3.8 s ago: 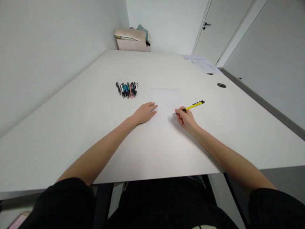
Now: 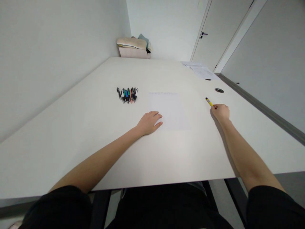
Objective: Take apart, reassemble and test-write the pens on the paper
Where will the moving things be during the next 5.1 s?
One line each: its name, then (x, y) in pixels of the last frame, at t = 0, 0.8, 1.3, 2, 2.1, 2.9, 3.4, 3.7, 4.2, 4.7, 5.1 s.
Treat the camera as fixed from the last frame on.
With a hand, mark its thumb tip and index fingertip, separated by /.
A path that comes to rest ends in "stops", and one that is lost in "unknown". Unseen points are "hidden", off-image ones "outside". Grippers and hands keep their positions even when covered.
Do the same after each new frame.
white pen barrel with black clip: (137, 94) (137, 94) (137, 94) (137, 94) (137, 94) (141, 95) (169, 94) (174, 111) (174, 111) (179, 113) (178, 114)
black pen grip sleeve: hidden hidden hidden hidden hidden hidden (160, 98) (167, 112) (166, 111) (170, 114) (170, 114)
left hand: (162, 123)/(162, 117) (162, 122)/(162, 118) (161, 120)/(161, 119) (139, 97)/(134, 96) (139, 98)/(134, 95) (139, 97)/(137, 97) (159, 100)/(158, 100) (166, 114)/(166, 113) (162, 112)/(162, 111) (166, 115)/(166, 113) (165, 116)/(166, 113)
right hand: (214, 108)/(213, 106) (214, 107)/(215, 104) (182, 115)/(183, 116) (178, 118)/(179, 119) (178, 118)/(179, 119) (177, 118)/(178, 119) (181, 112)/(179, 114) (184, 109)/(183, 110) (182, 110)/(181, 110) (175, 115)/(173, 113) (175, 115)/(173, 113)

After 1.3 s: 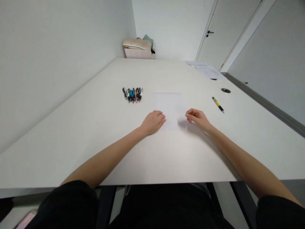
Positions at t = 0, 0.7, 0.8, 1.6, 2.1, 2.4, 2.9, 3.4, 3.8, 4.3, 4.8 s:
white pen barrel with black clip: (142, 94) (142, 94) (142, 94) (146, 95) (174, 95) (179, 111) (178, 111) (183, 113) stops
black pen grip sleeve: hidden hidden hidden hidden (165, 98) (171, 112) (171, 111) (175, 114) stops
left hand: (165, 120)/(165, 119) (144, 97)/(139, 96) (143, 98)/(139, 95) (144, 97)/(141, 97) (163, 100)/(163, 100) (170, 114)/(170, 113) (166, 112)/(166, 111) (170, 115)/(171, 113) (170, 116)/(170, 113) (170, 116)/(171, 114) (167, 112)/(166, 118)
right hand: (187, 115)/(187, 116) (183, 118)/(184, 119) (182, 118)/(183, 119) (181, 118)/(182, 120) (185, 112)/(183, 114) (189, 109)/(187, 110) (187, 110)/(185, 110) (179, 116)/(177, 113) (179, 115)/(177, 113) (178, 116)/(177, 114) (177, 117)/(176, 114)

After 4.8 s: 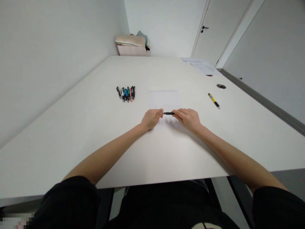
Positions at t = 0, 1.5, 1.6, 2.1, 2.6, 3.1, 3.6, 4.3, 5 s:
small pen tip cone: (162, 113) (162, 113) (162, 113) (160, 110) (157, 107) (147, 123) hidden hidden hidden
left hand: (163, 110)/(163, 117) (164, 112)/(162, 116) (163, 111)/(161, 117) (161, 108)/(160, 113) (159, 110)/(156, 109) (149, 124)/(152, 125) (149, 122)/(152, 122) (149, 119)/(151, 119) (149, 122)/(152, 121)

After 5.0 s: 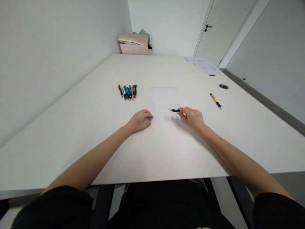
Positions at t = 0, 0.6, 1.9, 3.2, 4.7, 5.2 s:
white pen barrel with black clip: (182, 111) (181, 112) (191, 112) (194, 112) stops
left hand: (150, 120)/(153, 119) (167, 114)/(168, 112) (168, 114)/(168, 115) (155, 119)/(155, 119) (157, 125)/(157, 125) (157, 120)/(157, 121)

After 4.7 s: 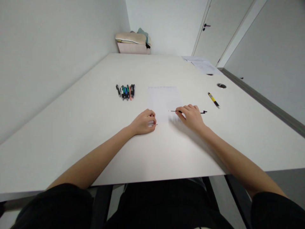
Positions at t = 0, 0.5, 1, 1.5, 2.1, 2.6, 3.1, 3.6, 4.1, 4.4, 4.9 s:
white pen barrel with black clip: (192, 112) (191, 112) (191, 112) (188, 113) (193, 110) (198, 108) (196, 109) (190, 112) (186, 114) (186, 114) (184, 110)
thin black ink refill: (174, 111) (174, 111) (174, 111) (173, 111) (171, 110) (173, 119) stops
black pen grip sleeve: hidden hidden hidden (177, 113) (182, 110) (188, 106) (186, 108) (179, 112) (175, 115) (175, 114) (172, 109)
left hand: (155, 125)/(155, 125) (155, 120)/(155, 121) (157, 118)/(156, 117) (170, 116)/(170, 113) (162, 111)/(163, 111) (168, 120)/(168, 121) (167, 119)/(167, 120) (163, 110)/(166, 110) (171, 118)/(171, 114) (172, 114)/(171, 114) (169, 111)/(169, 110)
right hand: (177, 112)/(176, 112) (177, 112)/(176, 112) (176, 113)/(176, 112) (175, 115)/(172, 112) (180, 112)/(179, 110) (185, 109)/(184, 107) (184, 110)/(182, 108) (181, 113)/(175, 111) (179, 116)/(176, 114) (178, 116)/(175, 113) (181, 112)/(179, 111)

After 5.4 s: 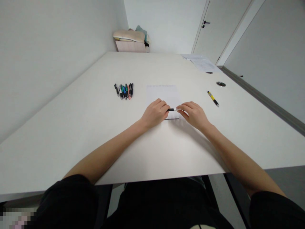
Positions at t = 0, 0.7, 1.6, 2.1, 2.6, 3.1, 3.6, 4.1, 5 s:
white pen barrel with black clip: (183, 109) (187, 105) (192, 104) (194, 107) (194, 112) (194, 114) stops
black pen grip sleeve: (170, 110) (165, 107) (188, 117) stops
left hand: (168, 111)/(168, 110) (164, 108)/(164, 107) (187, 117)/(186, 117) (178, 114)/(176, 114) (135, 109)/(136, 111) stops
right hand: (179, 111)/(177, 110) (187, 106)/(185, 105) (192, 105)/(190, 104) (193, 108)/(191, 108) (193, 112)/(192, 113) (193, 114)/(192, 114) (201, 103)/(203, 107) (203, 103)/(205, 106) (194, 114)/(196, 113)

